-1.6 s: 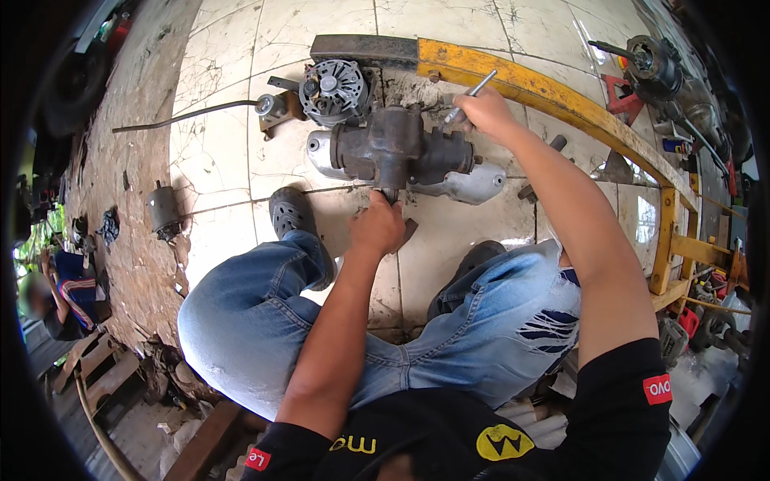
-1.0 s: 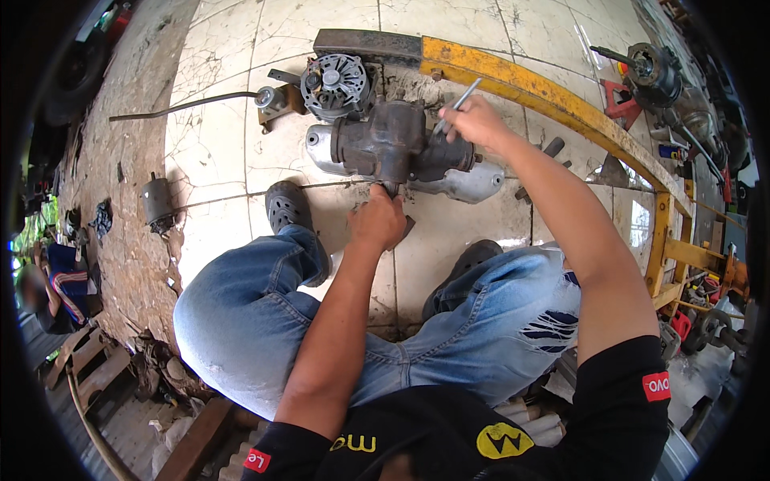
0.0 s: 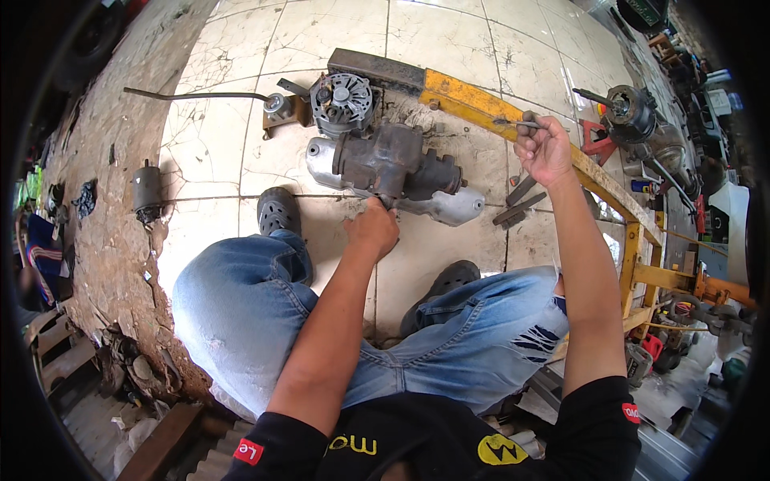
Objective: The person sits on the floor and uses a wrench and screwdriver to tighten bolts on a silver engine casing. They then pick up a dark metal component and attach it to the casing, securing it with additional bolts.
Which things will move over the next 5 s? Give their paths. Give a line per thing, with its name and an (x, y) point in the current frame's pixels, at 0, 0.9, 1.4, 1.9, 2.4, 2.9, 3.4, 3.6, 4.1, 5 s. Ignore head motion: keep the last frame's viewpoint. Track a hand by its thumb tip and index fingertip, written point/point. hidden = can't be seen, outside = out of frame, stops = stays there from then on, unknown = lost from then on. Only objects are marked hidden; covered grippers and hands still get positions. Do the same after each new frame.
thin steel rod tool: (519, 123) (466, 156) (432, 176) (467, 141) (456, 139) (461, 142) (452, 155) (450, 155) (458, 141) (484, 137)
right hand: (538, 115)/(527, 118) (471, 163)/(468, 152) (455, 171)/(446, 172) (481, 143)/(477, 142) (472, 146)/(465, 143) (474, 147)/(466, 144) (471, 150)/(461, 148) (473, 151)/(467, 149) (473, 149)/(468, 145) (474, 134)/(475, 141)

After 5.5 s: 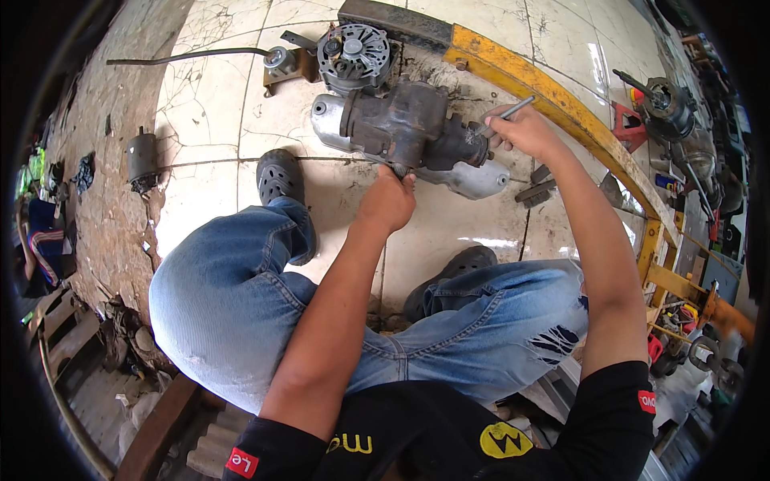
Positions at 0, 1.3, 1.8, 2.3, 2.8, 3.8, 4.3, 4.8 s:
thin steel rod tool: (507, 114) (498, 111) (508, 113) (531, 106) (523, 106) (551, 175) (503, 206) (507, 208)
right hand: (489, 119)/(488, 121) (488, 114)/(488, 117) (494, 116)/(491, 117) (517, 107)/(516, 108) (508, 111)/(506, 109) (540, 183)/(547, 186) (498, 219)/(503, 218) (533, 224)/(532, 220)

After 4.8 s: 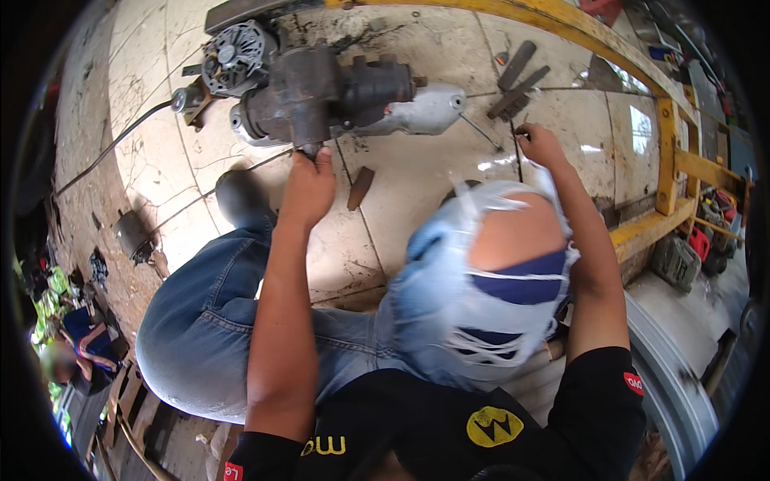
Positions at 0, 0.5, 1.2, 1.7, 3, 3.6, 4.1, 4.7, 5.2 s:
metal putty scraper: hidden (511, 190) (558, 82) (451, 91) (418, 92) (418, 97) (423, 90) (427, 98) (416, 102)
left hand: (326, 147)/(313, 158) (318, 143)/(306, 154) (337, 135)/(323, 141) (341, 135)/(328, 144) (352, 133)/(339, 141) (348, 133)/(335, 141) (346, 133)/(331, 140) (343, 127)/(327, 137) (347, 135)/(329, 142)
right hand: (521, 138)/(519, 133) (499, 196)/(508, 191) (579, 109)/(578, 93) (457, 100)/(464, 82) (420, 105)/(422, 92) (427, 112)/(426, 98) (432, 102)/(429, 88) (435, 110)/(431, 96) (422, 117)/(429, 98)

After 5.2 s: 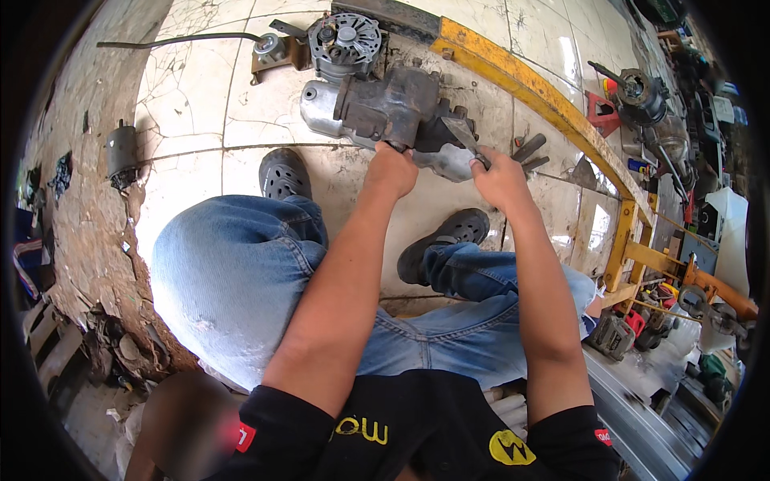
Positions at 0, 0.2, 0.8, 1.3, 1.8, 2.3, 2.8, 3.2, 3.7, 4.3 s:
right hand: (479, 162)/(482, 151) (476, 157)/(478, 148) (471, 149)/(472, 147) (476, 150)/(477, 146) (472, 151)/(474, 149) (474, 152)/(473, 150) (477, 140)/(475, 147) (490, 133)/(482, 141) (470, 155)/(472, 148) (478, 142)/(472, 153)

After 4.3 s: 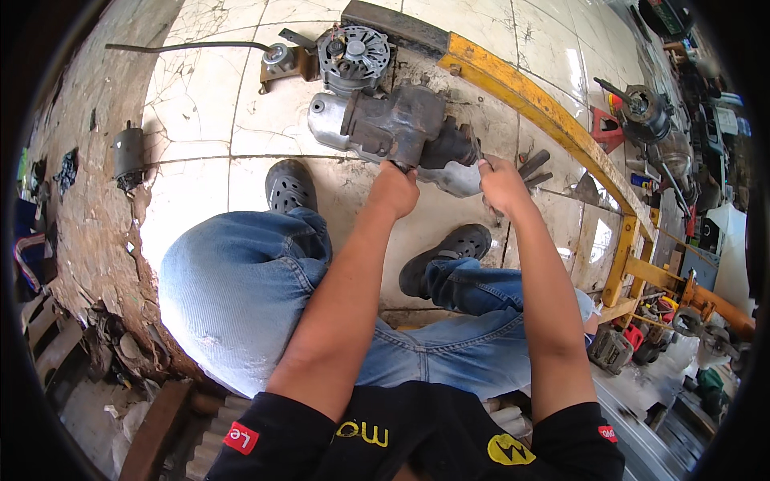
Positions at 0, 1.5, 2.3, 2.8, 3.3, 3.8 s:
metal putty scraper: (482, 160) (501, 156) (492, 173) (484, 171) (478, 160) (500, 144)
right hand: (482, 159)/(475, 169) (502, 158)/(500, 148) (490, 159)/(484, 158) (475, 151)/(472, 159) (471, 141)/(465, 145) (493, 140)/(495, 133)

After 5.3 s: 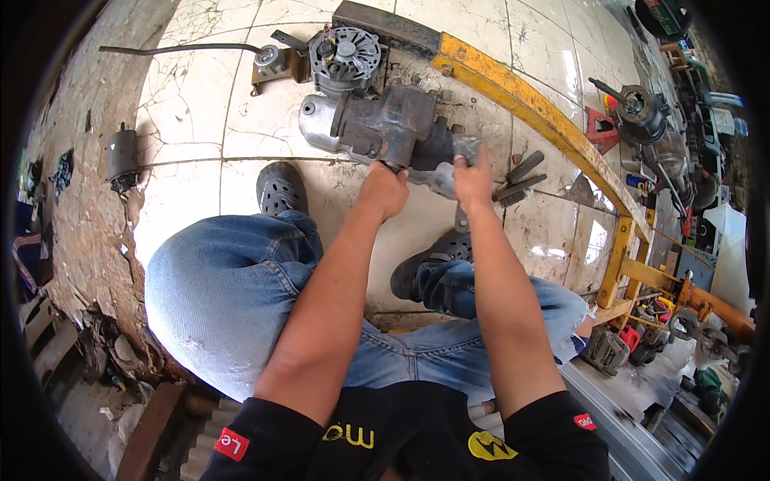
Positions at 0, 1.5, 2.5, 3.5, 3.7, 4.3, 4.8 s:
metal putty scraper: (466, 161) (470, 154) (469, 139) (464, 149) (480, 151) stops
right hand: (464, 157)/(486, 146) (462, 152)/(481, 133) (471, 146)/(483, 119) (461, 150)/(481, 127) (471, 154)/(491, 134) (470, 154)/(489, 132) (481, 167)/(480, 144)

